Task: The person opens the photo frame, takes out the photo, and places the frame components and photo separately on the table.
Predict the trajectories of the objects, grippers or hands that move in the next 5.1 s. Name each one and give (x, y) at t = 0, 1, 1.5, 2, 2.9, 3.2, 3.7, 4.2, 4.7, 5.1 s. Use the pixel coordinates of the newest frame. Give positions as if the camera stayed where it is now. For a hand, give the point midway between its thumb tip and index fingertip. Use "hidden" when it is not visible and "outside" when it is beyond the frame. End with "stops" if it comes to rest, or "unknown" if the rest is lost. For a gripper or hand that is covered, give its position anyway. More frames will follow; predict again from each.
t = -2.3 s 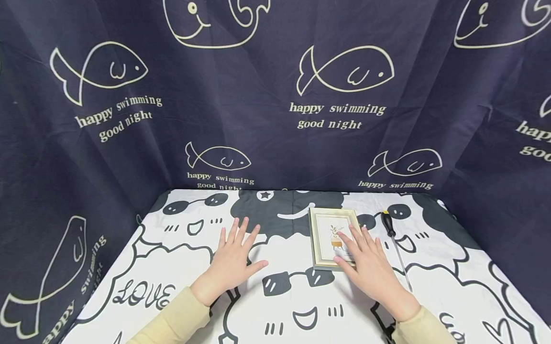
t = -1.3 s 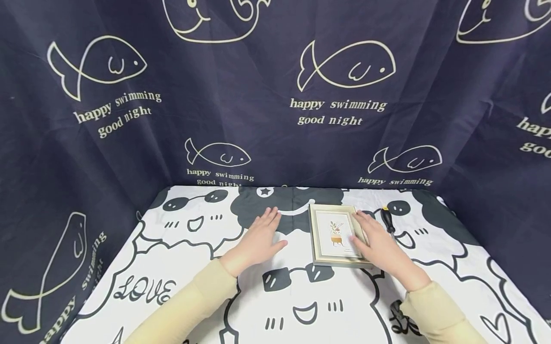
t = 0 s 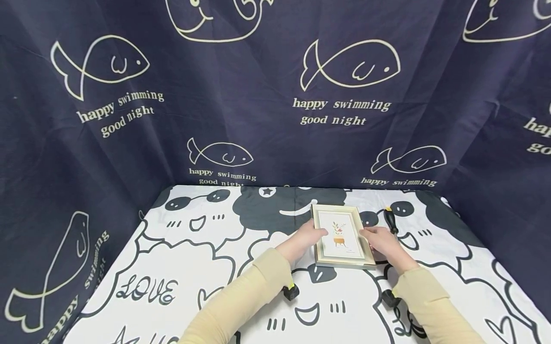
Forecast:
photo frame: (341, 234) (342, 231) (339, 226) (334, 225) (323, 222) (319, 222) (313, 226) stops
left hand: (330, 225) (328, 226) (323, 226) (318, 203) (335, 188) (331, 183) (321, 184) stops
right hand: (371, 231) (371, 228) (367, 222) (359, 216) (336, 208) (330, 207) (321, 208) (326, 206) (328, 218) (325, 223)

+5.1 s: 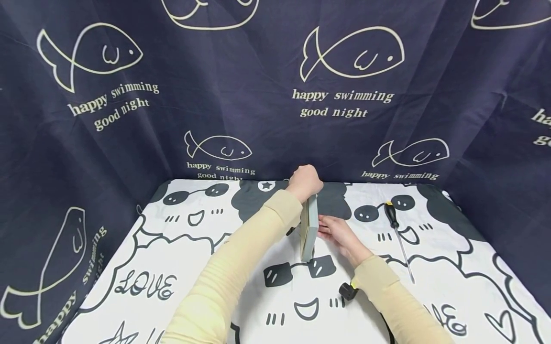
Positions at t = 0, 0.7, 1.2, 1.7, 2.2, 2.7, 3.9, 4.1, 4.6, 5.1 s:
photo frame: (310, 221) (315, 220) (315, 219) (315, 220) (312, 219) (307, 225) (297, 238) stops
left hand: (321, 183) (326, 182) (323, 183) (315, 182) (304, 185) (295, 194) (280, 214) stops
right hand: (325, 218) (317, 225) (321, 229) (325, 225) (328, 222) (329, 228) (328, 234) stops

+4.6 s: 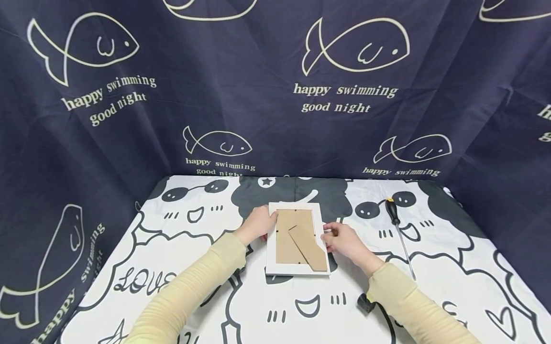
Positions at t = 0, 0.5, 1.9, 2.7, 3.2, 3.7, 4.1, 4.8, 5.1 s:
left hand: (279, 213) (279, 215) (273, 235) (279, 267) (279, 264) (279, 265) (278, 262) (270, 257) (268, 255)
right hand: (328, 234) (329, 234) (327, 217) (322, 208) (321, 208) (322, 208) (325, 208) (329, 212) (333, 214)

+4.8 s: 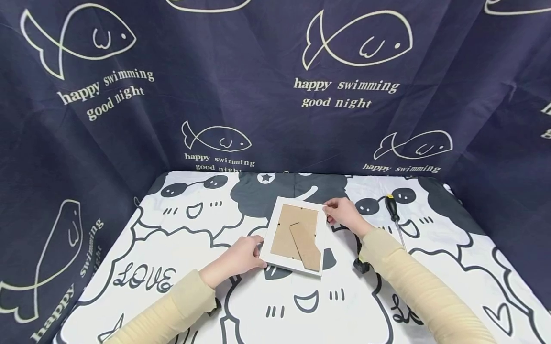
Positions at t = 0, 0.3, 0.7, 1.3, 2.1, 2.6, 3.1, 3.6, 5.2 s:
left hand: (270, 253) (267, 252) (265, 249) (265, 243) (265, 236) (265, 233) (263, 232) (267, 234) (270, 239)
right hand: (329, 208) (333, 211) (336, 215) (339, 219) (345, 227) (346, 230) (349, 226) (380, 200) unknown

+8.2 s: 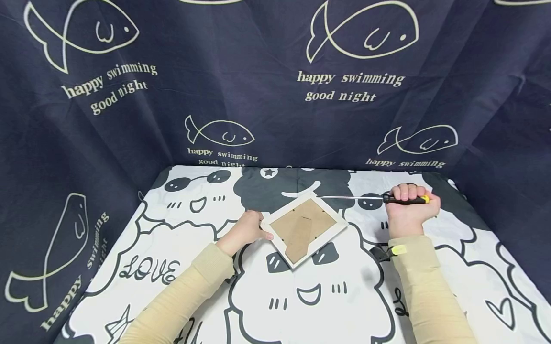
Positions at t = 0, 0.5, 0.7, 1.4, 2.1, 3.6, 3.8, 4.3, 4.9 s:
black and yellow screwdriver: (382, 198) (361, 207) (357, 211) (349, 211) (348, 211) (346, 216) (345, 211) (335, 192) (326, 176)
right hand: (429, 193) (405, 204) (400, 206) (392, 208) (390, 207) (387, 214) (388, 208) (371, 175) (353, 147)

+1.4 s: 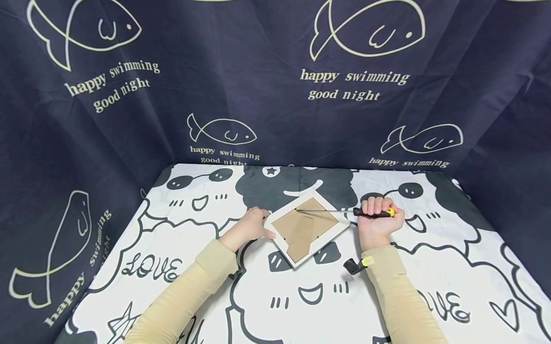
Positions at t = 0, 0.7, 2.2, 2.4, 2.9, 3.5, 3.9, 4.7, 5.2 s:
black and yellow screwdriver: (352, 211) (350, 211) (349, 215) (348, 211) (338, 192) (329, 175) (329, 176) (330, 192) (317, 193)
right hand: (395, 208) (393, 207) (391, 215) (391, 208) (375, 175) (357, 146) (358, 148) (363, 172) (342, 174)

